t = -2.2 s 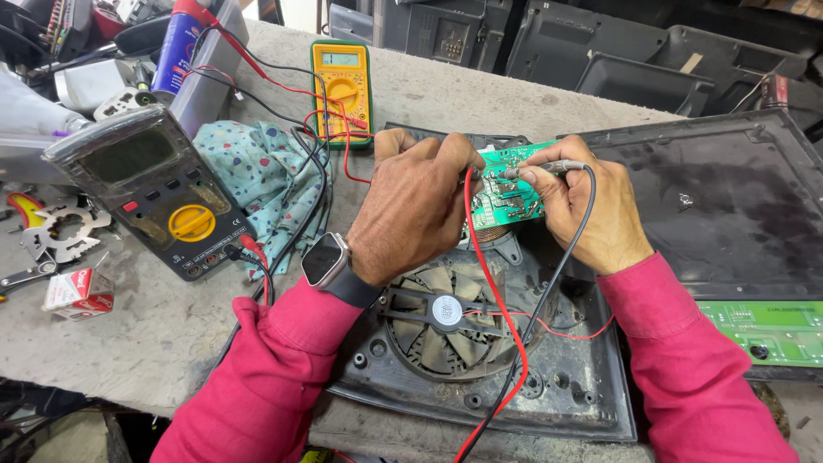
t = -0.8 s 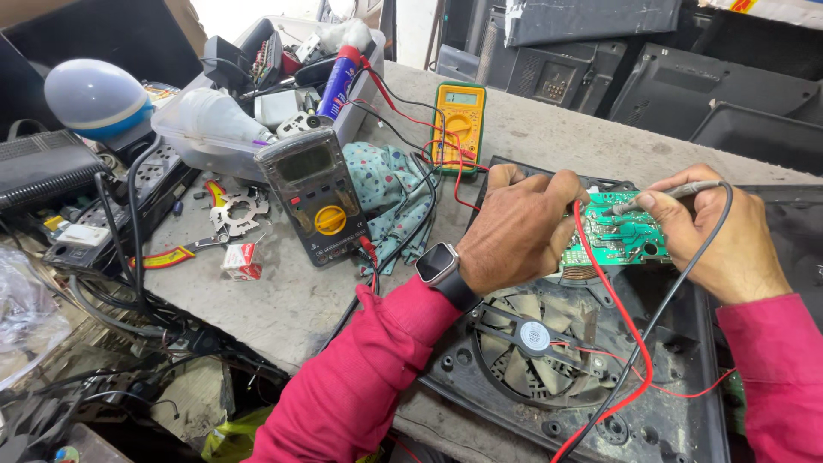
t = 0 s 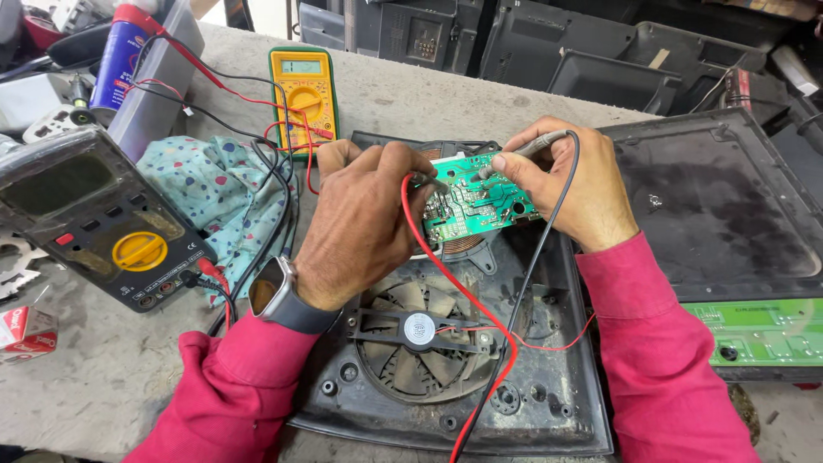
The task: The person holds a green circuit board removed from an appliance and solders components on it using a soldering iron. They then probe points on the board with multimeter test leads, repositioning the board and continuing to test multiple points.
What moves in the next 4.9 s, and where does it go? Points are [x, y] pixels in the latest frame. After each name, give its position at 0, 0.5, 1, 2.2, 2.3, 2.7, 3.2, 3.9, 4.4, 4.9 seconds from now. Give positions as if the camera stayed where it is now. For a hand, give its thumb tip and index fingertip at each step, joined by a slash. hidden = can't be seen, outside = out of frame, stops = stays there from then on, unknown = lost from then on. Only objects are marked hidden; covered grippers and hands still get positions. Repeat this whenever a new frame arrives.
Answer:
test probe with red lead: [419, 180] [415, 175] [417, 175] [424, 179] [425, 180] [430, 185] [432, 190] [433, 191] [432, 192] hidden
left hand: [432, 190]/[425, 169] [425, 190]/[424, 168] [426, 190]/[426, 164] [427, 191]/[423, 168] [430, 193]/[425, 170] [435, 200]/[433, 173] [438, 207]/[432, 180] [441, 214]/[432, 181] [444, 211]/[437, 180] [434, 215]/[435, 182]

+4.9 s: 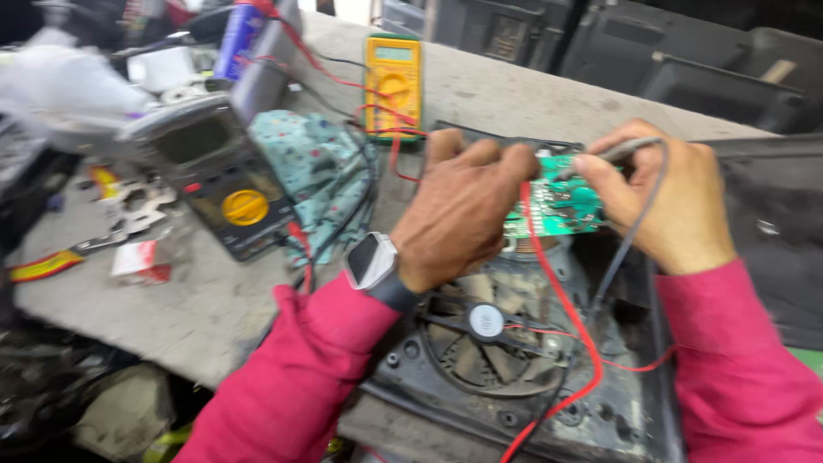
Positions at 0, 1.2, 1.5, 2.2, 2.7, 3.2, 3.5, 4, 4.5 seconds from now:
test probe with red lead: hidden hidden hidden hidden [505, 150] [509, 163] stops
left hand: [517, 211]/[525, 177] [529, 201]/[534, 161] [531, 206]/[529, 167] [520, 202]/[533, 174] [501, 162]/[514, 138] [513, 187]/[520, 149] [520, 197]/[521, 149] [518, 190]/[521, 149] [515, 187]/[524, 149]
right hand: [587, 163]/[606, 162] [573, 157]/[590, 158] [574, 158]/[590, 157] [579, 161]/[598, 162] [579, 161]/[600, 159] stops

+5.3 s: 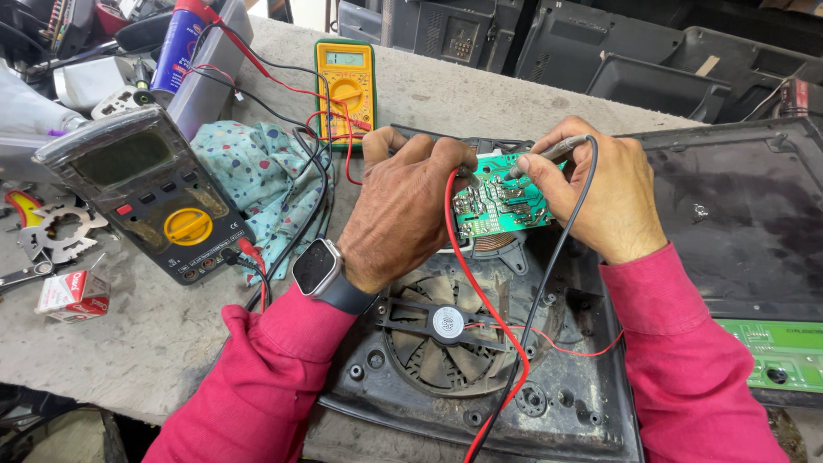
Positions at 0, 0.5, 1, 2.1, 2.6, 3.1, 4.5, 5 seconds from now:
green circuit board with heatsink: [499, 195] [509, 194] [507, 187] [509, 190] [515, 191] [508, 193] [518, 196] [537, 182]
test probe with black lead: [550, 154] [549, 151] [548, 149] [546, 149] [548, 142] [550, 135] [564, 134] [570, 126]
left hand: [491, 214]/[473, 159] [455, 199]/[472, 163] [459, 187]/[472, 162] [471, 189]/[475, 169] [486, 183]/[494, 154] [486, 156]/[505, 128] [494, 148]/[498, 137] [505, 154]/[507, 127]
right hand: [525, 160]/[546, 157] [525, 159]/[543, 155] [524, 158]/[535, 157] [522, 155]/[534, 154] [521, 151]/[541, 151] [527, 153]/[541, 146] [528, 147]/[549, 148] [538, 142]/[552, 144]

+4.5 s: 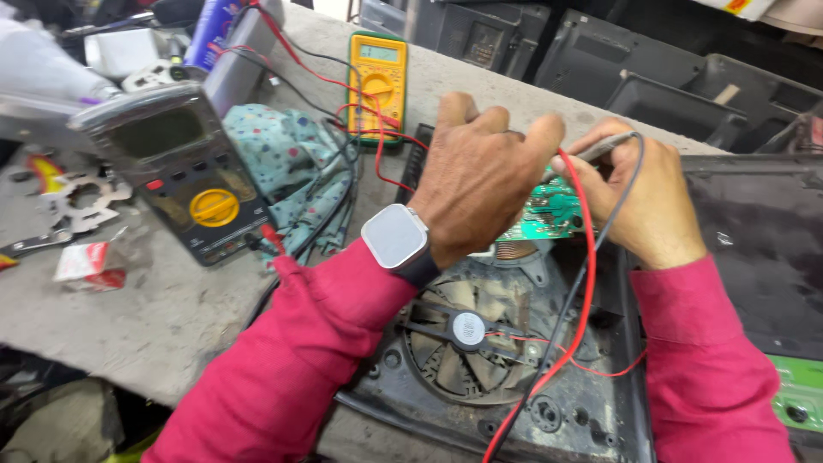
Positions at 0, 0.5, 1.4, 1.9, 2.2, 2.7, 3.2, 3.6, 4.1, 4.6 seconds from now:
green circuit board with heatsink: [544, 208] [558, 196] [557, 196] [555, 195] [555, 196] [549, 200] [536, 204] [528, 200] stops
test probe with red lead: [557, 163] [555, 161] hidden hidden hidden hidden hidden [488, 118] [487, 128] [494, 130]
left hand: [529, 158]/[536, 148] [537, 165]/[542, 138] [530, 179]/[534, 145] [528, 183]/[531, 146] [529, 175]/[531, 146] [514, 222]/[535, 147] [539, 161]/[538, 140] [480, 130]/[492, 102] [482, 144]/[483, 119] [494, 151]/[483, 115]

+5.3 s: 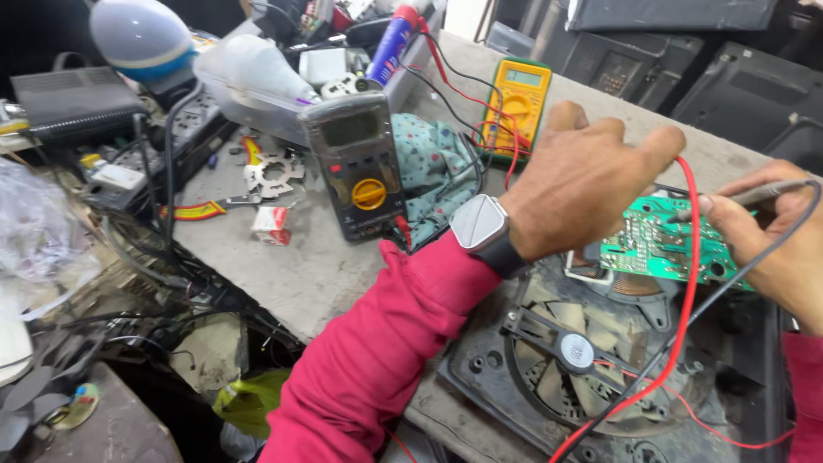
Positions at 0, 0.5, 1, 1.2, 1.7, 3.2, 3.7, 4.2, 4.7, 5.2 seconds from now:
test probe with red lead: hidden hidden hidden hidden hidden [653, 191] [654, 197] [665, 206] [659, 194] [647, 156]
left hand: [632, 178]/[663, 150] [627, 184]/[673, 152] [631, 183]/[672, 154] [633, 185]/[673, 155] [627, 183]/[666, 163] [642, 204]/[672, 186] [642, 208]/[672, 190] [651, 224]/[679, 201] [639, 207]/[665, 190] [657, 166]/[636, 142]
right hand: [700, 197]/[721, 203] [706, 200]/[724, 205] [706, 203]/[722, 204] [707, 204]/[723, 207] [712, 207]/[741, 209] [702, 207]/[730, 206] [702, 207]/[731, 208] [701, 208]/[730, 209] [700, 209]/[725, 208] [689, 209]/[717, 207]

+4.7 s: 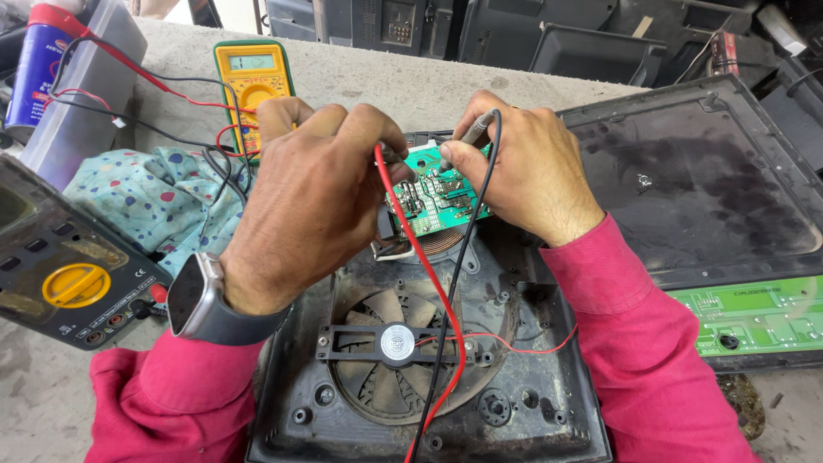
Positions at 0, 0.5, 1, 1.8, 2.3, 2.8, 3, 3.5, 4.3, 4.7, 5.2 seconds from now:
test probe with red lead: [390, 156] [343, 126] [315, 109] [351, 145] [359, 148] [359, 151] [362, 153] [362, 158] [367, 174] [367, 171] hidden
left hand: [382, 173]/[389, 151] [356, 135]/[325, 115] [313, 105]/[279, 82] [359, 147]/[339, 128] [369, 152]/[353, 136] [369, 152]/[353, 136] [370, 156]/[356, 138] [371, 169]/[361, 149] [367, 174]/[356, 156] [370, 173]/[363, 159] [368, 178]/[372, 151]

